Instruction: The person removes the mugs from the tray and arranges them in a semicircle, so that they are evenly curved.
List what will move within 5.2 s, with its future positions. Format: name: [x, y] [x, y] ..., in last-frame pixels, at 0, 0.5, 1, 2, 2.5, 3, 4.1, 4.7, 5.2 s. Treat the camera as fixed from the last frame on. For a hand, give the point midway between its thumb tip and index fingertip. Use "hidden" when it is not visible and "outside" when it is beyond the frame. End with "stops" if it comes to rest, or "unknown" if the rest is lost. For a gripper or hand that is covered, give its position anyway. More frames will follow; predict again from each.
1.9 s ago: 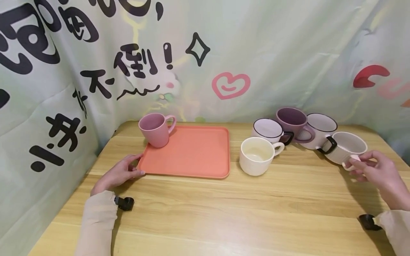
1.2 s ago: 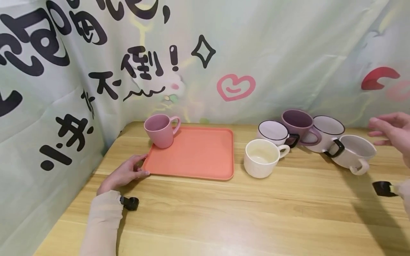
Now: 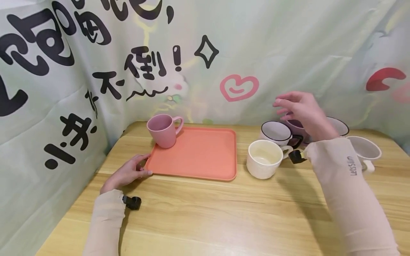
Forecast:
right hand: [280, 99] [250, 98] [232, 102] [200, 122] [191, 127] [188, 120] [182, 121] [179, 131] [185, 129]

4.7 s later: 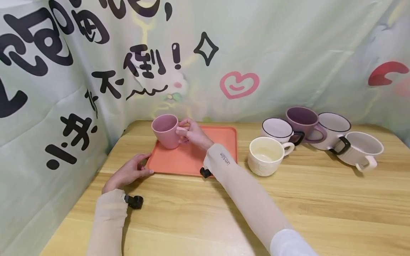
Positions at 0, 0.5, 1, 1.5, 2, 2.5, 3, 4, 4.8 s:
pink mug: [167, 132] [172, 130] [175, 130] [185, 128] [196, 124] [208, 119] [221, 117] [253, 121] [287, 128]
right hand: [180, 129] [186, 128] [191, 128] [202, 127] [213, 124] [226, 119] [242, 118] [276, 127] [314, 135]

